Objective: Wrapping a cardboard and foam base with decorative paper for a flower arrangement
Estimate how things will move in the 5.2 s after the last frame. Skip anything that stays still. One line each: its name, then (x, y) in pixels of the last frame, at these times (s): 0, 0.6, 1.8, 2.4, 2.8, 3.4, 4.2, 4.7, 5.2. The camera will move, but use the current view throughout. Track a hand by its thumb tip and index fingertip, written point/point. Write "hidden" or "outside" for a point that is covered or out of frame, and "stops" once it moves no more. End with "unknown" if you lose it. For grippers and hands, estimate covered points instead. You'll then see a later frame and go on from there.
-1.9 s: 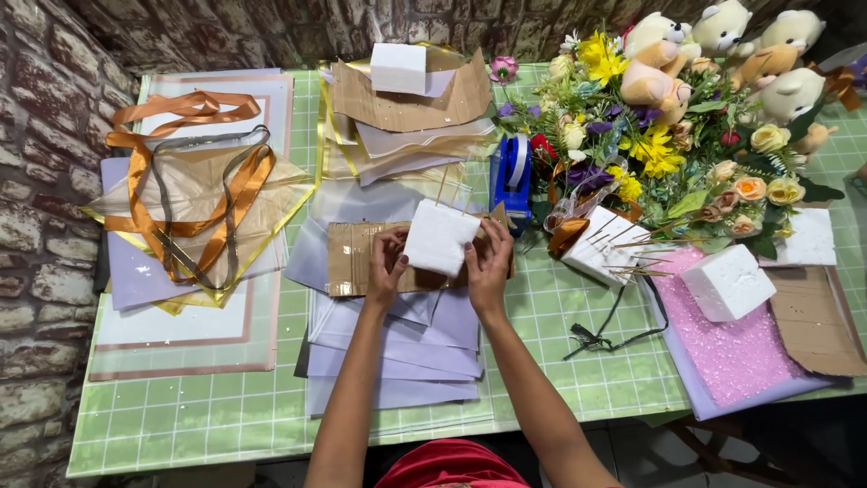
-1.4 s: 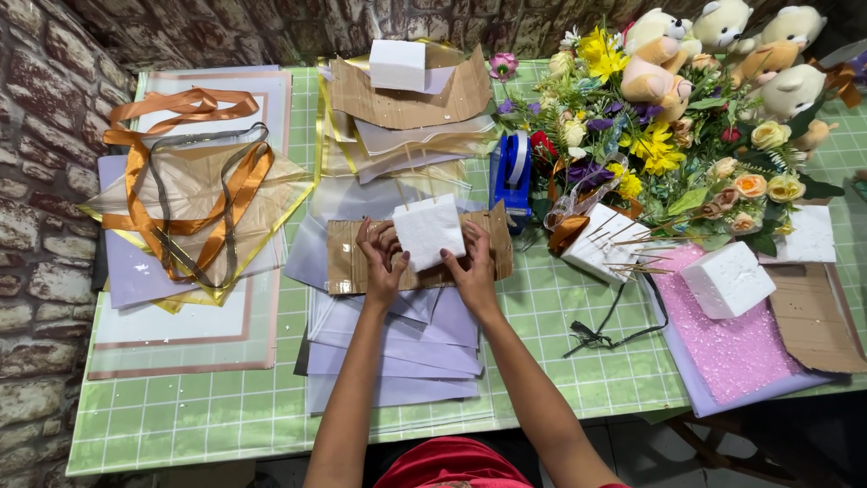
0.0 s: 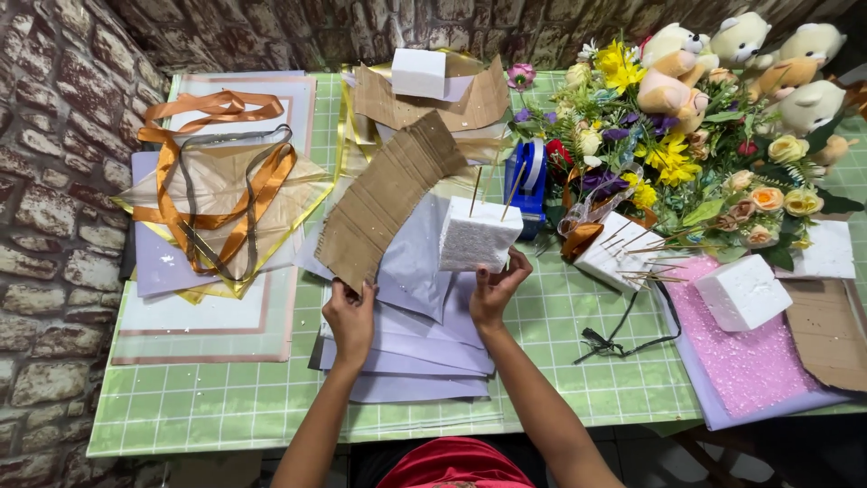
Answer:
white foam block with skewers: (478, 235) (488, 230) (428, 239) (426, 242) (423, 242) (423, 239) stops
brown corrugated cardboard strip: (386, 198) (386, 207) (427, 206) stops
left hand: (365, 284)/(356, 290) (399, 292)/(385, 285) (397, 301)/(416, 296) (390, 284)/(397, 288) (388, 275)/(399, 274) (389, 272)/(392, 268) (426, 280)/(430, 244) (425, 275)/(432, 247) (426, 273)/(434, 248)
right hand: (480, 272)/(510, 257) (491, 268)/(517, 254) (436, 267)/(434, 230) (434, 271)/(428, 235) (434, 266)/(425, 235) (441, 269)/(426, 234) (438, 254)/(430, 209) (442, 267)/(429, 219) (435, 199)/(437, 193)

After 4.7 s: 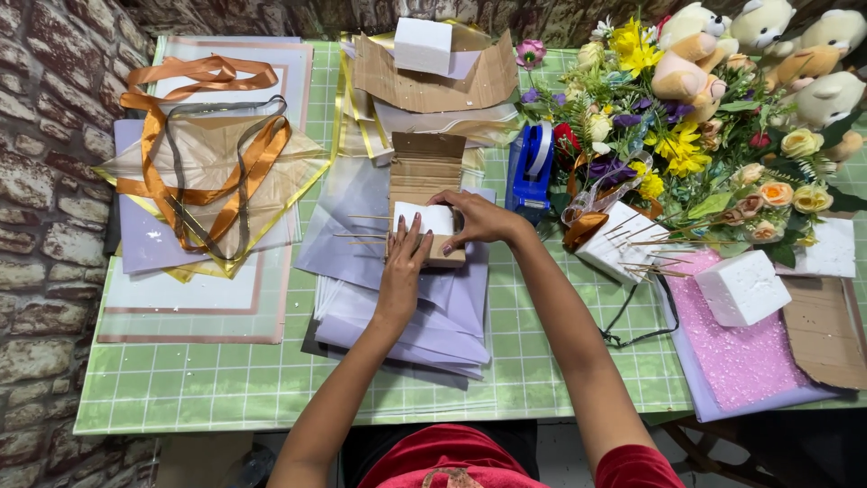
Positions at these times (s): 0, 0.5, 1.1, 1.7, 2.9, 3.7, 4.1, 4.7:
brown corrugated cardboard strip: (427, 190) (429, 192) (427, 197) (427, 209) (427, 232) stops
left hand: (423, 263)/(432, 234) (425, 261)/(434, 235) (426, 259)/(434, 234) (419, 263)/(430, 236) (409, 260)/(412, 265) (405, 262)/(401, 222) (405, 262)/(408, 229) (401, 264)/(410, 235)
right hand: (442, 255)/(430, 205) (436, 184)/(438, 178) (456, 175)/(449, 172) (457, 197)/(443, 201) (468, 227)/(446, 218) (474, 225)/(445, 221) (474, 225)/(446, 221) (439, 257)/(439, 217)

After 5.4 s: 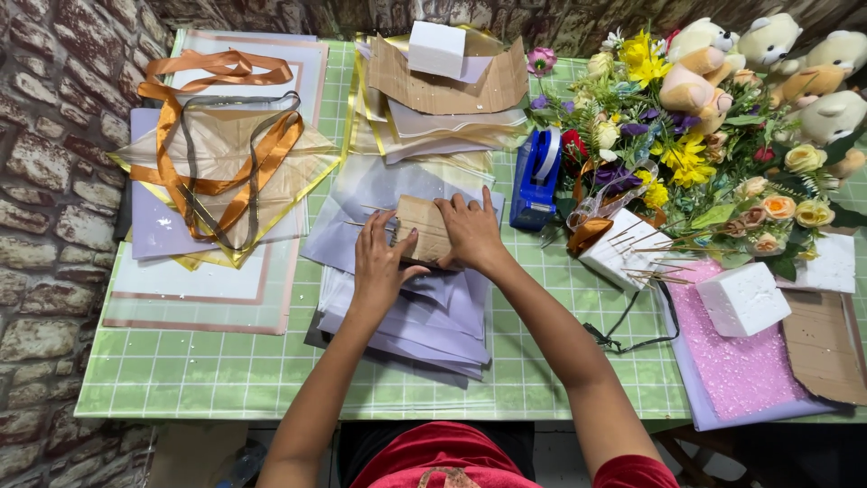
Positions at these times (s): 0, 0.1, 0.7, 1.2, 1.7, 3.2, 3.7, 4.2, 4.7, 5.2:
white foam block with skewers: hidden hidden hidden hidden hidden hidden hidden hidden (440, 159) (418, 203)
brown corrugated cardboard strip: (425, 229) (426, 229) (435, 228) (435, 225) (437, 222) (440, 225) (445, 224) (440, 226) (449, 191) (434, 239)
left hand: (425, 271)/(417, 236) (424, 270)/(416, 233) (407, 253)/(435, 193) (426, 254)/(430, 223) (424, 251)/(437, 246) (431, 260)/(446, 197) (427, 255)/(445, 195) (431, 257)/(431, 190) (423, 217)/(366, 200) (440, 244)/(417, 213)
right hand: (444, 267)/(439, 203) (444, 267)/(438, 203) (447, 259)/(441, 196) (443, 258)/(435, 220) (451, 257)/(435, 241) (447, 250)/(440, 255) (442, 264)/(441, 255) (447, 266)/(434, 192) (440, 226)/(473, 155) (472, 220)/(453, 232)

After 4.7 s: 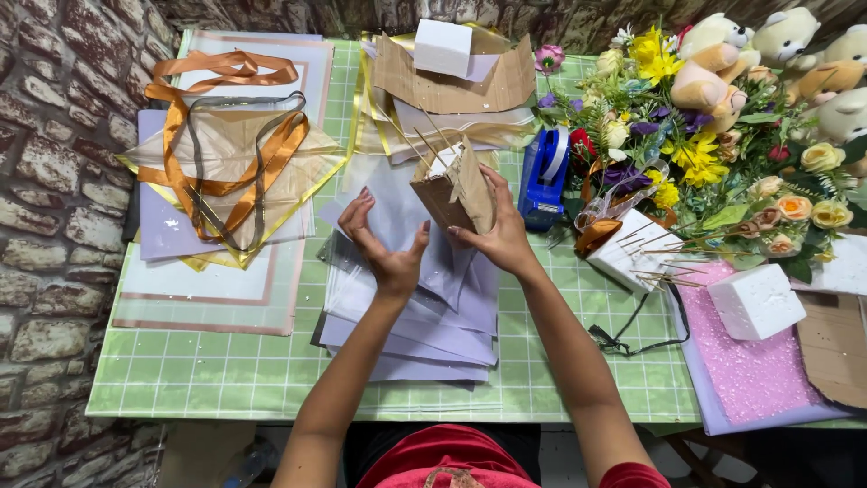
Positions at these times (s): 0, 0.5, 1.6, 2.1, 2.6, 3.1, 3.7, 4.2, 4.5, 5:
white foam block with skewers: (446, 161) (424, 206) (425, 199) (440, 191) (441, 187) hidden hidden hidden hidden hidden
brown corrugated cardboard strip: (455, 194) (440, 242) (440, 222) (441, 214) (448, 218) (449, 230) (465, 239) (462, 234) (460, 235) (466, 230)
left hand: (429, 220)/(371, 203) (446, 247)/(423, 216) (440, 236)/(399, 205) (462, 227)/(418, 199) (446, 221)/(421, 193) (447, 208)/(413, 196) (454, 232)/(427, 188) (448, 218)/(448, 211) (449, 218)/(451, 212) (468, 243)/(457, 217)
right hand: (446, 229)/(479, 157) (479, 223)/(459, 235) (480, 228)/(465, 264) (468, 237)/(465, 221) (447, 250)/(467, 213) (445, 265)/(463, 223) (475, 253)/(478, 237) (470, 241)/(463, 224) (476, 269)/(470, 212) (478, 256)/(471, 212)

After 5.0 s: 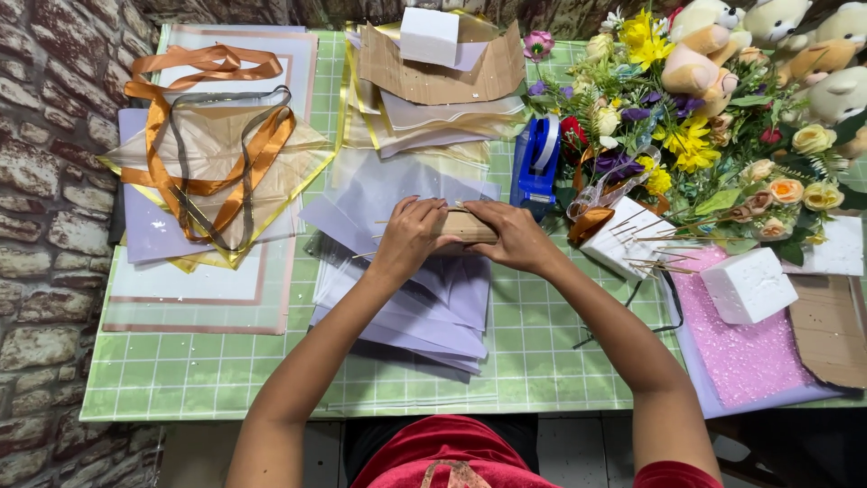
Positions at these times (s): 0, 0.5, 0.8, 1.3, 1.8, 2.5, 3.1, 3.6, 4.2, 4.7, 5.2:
piece of clear tape: hidden hidden hidden hidden hidden (543, 217) (533, 222) (497, 214) (479, 214) (472, 215) (467, 216)
right hand: (470, 251)/(462, 206) (468, 251)/(461, 206) (466, 247)/(465, 210) (504, 222)/(504, 202) (547, 186)/(542, 188) (538, 222)/(537, 226) (540, 212)/(531, 217) (495, 212)/(511, 172) (484, 208)/(470, 200) (481, 212)/(469, 207) (470, 228)/(465, 218)

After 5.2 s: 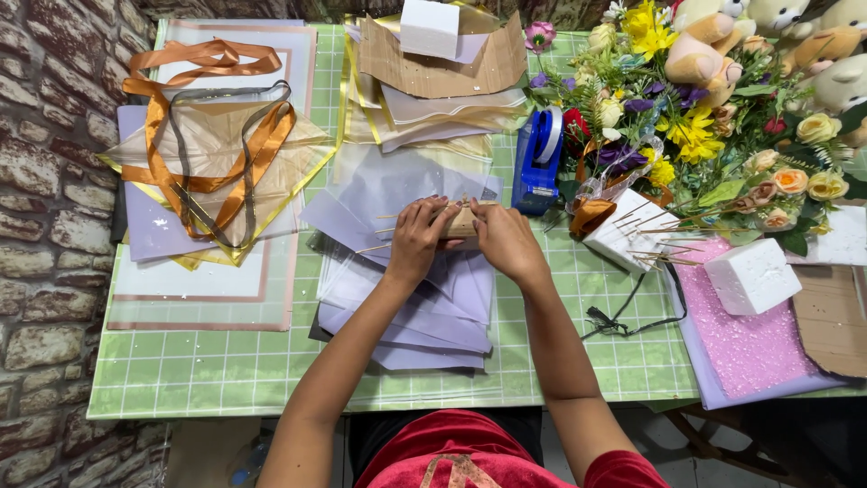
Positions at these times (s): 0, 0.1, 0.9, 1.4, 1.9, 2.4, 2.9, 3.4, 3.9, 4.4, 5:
left hand: (465, 240)/(457, 208) (466, 240)/(456, 208) (466, 245)/(460, 209) (467, 243)/(461, 209) (467, 242)/(460, 208) (467, 241)/(462, 209) (459, 242)/(434, 193) (455, 238)/(437, 205) stops
right hand: (476, 221)/(470, 211) (478, 225)/(470, 208) (501, 221)/(484, 209) (483, 216)/(475, 201) (494, 213)/(478, 202) (462, 242)/(468, 204) (461, 239)/(469, 203) (489, 218)/(494, 185) (550, 179)/(549, 182) (545, 209)/(547, 217) (544, 220)/(542, 224)

